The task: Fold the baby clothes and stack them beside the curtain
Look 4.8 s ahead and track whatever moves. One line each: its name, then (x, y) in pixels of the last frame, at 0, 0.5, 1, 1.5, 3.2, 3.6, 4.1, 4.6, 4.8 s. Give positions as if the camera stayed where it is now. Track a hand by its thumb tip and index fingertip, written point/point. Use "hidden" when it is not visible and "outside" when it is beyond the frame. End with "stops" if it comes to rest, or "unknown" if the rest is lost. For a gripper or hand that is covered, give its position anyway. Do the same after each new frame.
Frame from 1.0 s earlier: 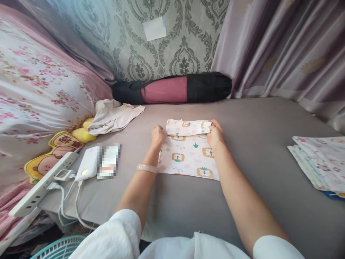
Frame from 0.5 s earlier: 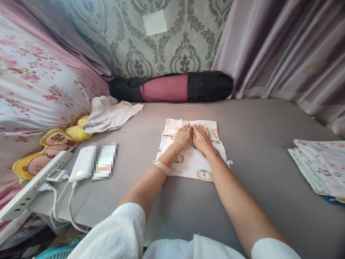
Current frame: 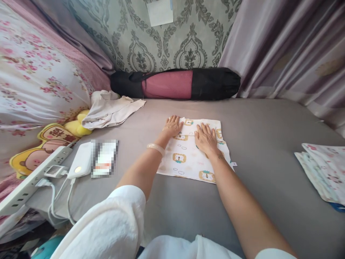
left hand: (182, 122)/(179, 117) (173, 118)/(173, 116) (186, 127)/(185, 121) (184, 127)/(181, 121) (167, 127)/(165, 132) (168, 136)/(165, 135) (165, 136)/(164, 135) (167, 151)/(159, 152) (167, 160)/(158, 161)
right hand: (196, 132)/(197, 125) (196, 132)/(197, 126) (193, 129)/(194, 122) (187, 129)/(187, 122) (228, 130)/(223, 132) (221, 143)/(221, 142) (222, 141)/(224, 143) (228, 153)/(230, 157) (229, 163)/(233, 169)

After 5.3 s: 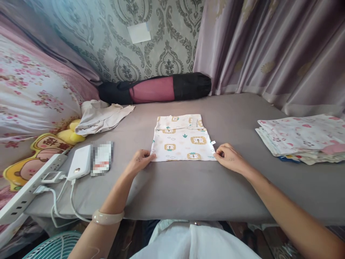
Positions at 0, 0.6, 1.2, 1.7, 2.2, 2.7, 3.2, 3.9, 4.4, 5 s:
white baby cloth with lion print: (182, 139) (182, 137) (182, 131) (180, 128) (180, 125) stops
left hand: (157, 155)/(150, 161) (152, 151)/(153, 148) (150, 134)/(153, 136) (150, 123)/(157, 124) (148, 114)/(157, 115) (150, 112)/(158, 112) (153, 114)/(158, 114) (170, 117)/(165, 113) (181, 122)/(181, 116) (179, 121)/(178, 115)
right hand: (215, 154)/(217, 157) (216, 150)/(213, 147) (215, 140)/(214, 136) (212, 129)/(208, 123) (212, 118)/(206, 115) (209, 114)/(205, 113) (208, 114)/(203, 113) unknown

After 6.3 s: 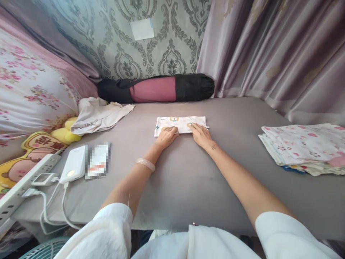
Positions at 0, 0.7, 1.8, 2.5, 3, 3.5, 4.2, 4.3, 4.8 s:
white baby cloth with lion print: (182, 125) (185, 139) stops
left hand: (176, 133)/(178, 131) (162, 150)/(171, 142) (180, 137)/(180, 130) (175, 136)/(171, 130) (171, 136)/(166, 130) (167, 135)/(161, 129) (162, 134)/(160, 132) stops
right hand: (195, 132)/(187, 126) (206, 149)/(194, 138) (183, 137)/(182, 129) (192, 136)/(194, 128) (196, 136)/(201, 129) (203, 133)/(209, 128) (198, 135)/(203, 128) (198, 135)/(202, 129) (190, 133)/(194, 126)

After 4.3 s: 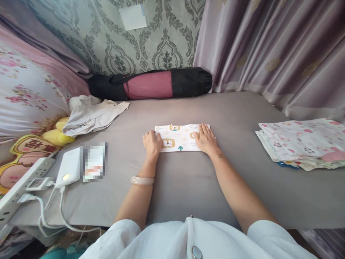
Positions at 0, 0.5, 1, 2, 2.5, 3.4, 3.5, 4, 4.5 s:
left hand: (157, 134)/(156, 132) (158, 133)/(156, 133) (157, 133)/(157, 132) (152, 131)/(155, 133) (148, 129)/(151, 131) (150, 129)/(153, 125) (155, 132)/(158, 125) (161, 134)/(164, 130) (168, 135)/(168, 131)
right hand: (195, 133)/(200, 126) (188, 131)/(192, 124) (182, 131)/(185, 124) (164, 135)/(168, 127) (155, 136)/(159, 128) (158, 134)/(158, 126) (163, 133)/(164, 125) (169, 133)/(171, 126) (178, 134)/(180, 127)

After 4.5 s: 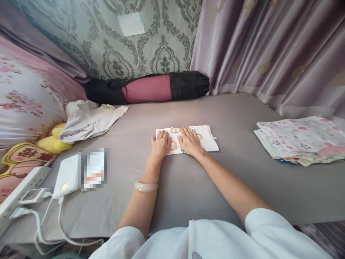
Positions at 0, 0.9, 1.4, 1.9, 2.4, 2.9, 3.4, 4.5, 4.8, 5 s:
white baby cloth with lion print: (185, 140) (184, 140) (185, 140) (184, 141) (185, 141) (186, 138) (187, 118) (185, 139) stops
left hand: (170, 138)/(169, 133) (170, 138)/(168, 133) (169, 135)/(167, 133) (167, 133)/(166, 130) (166, 133)/(168, 129) (164, 130)/(166, 129) (160, 112)/(164, 108) (160, 153)/(167, 150) (174, 137)/(173, 139) (180, 134)/(180, 127)
right hand: (179, 136)/(181, 129) (193, 135)/(195, 127) (199, 131)/(200, 129) (200, 130)/(198, 127) (202, 130)/(198, 128) (204, 127)/(202, 125) (213, 112)/(206, 109) (213, 149)/(205, 147) (195, 136)/(193, 135) (185, 134)/(184, 126)

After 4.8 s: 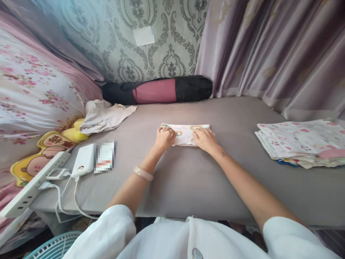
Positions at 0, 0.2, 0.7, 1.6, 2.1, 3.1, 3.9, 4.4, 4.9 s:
left hand: (175, 133)/(175, 136) (181, 131)/(182, 126) (183, 133)/(182, 128) (170, 129)/(166, 126) (171, 130)/(166, 126) (182, 132)/(180, 127) (161, 124)/(163, 123) (155, 124)/(157, 123) (155, 124)/(157, 123)
right hand: (195, 133)/(193, 133) (186, 131)/(185, 125) (186, 133)/(186, 128) (200, 130)/(205, 126) (197, 130)/(202, 126) (189, 131)/(192, 126) (179, 131)/(183, 125) (175, 131)/(179, 126) (170, 132)/(175, 126)

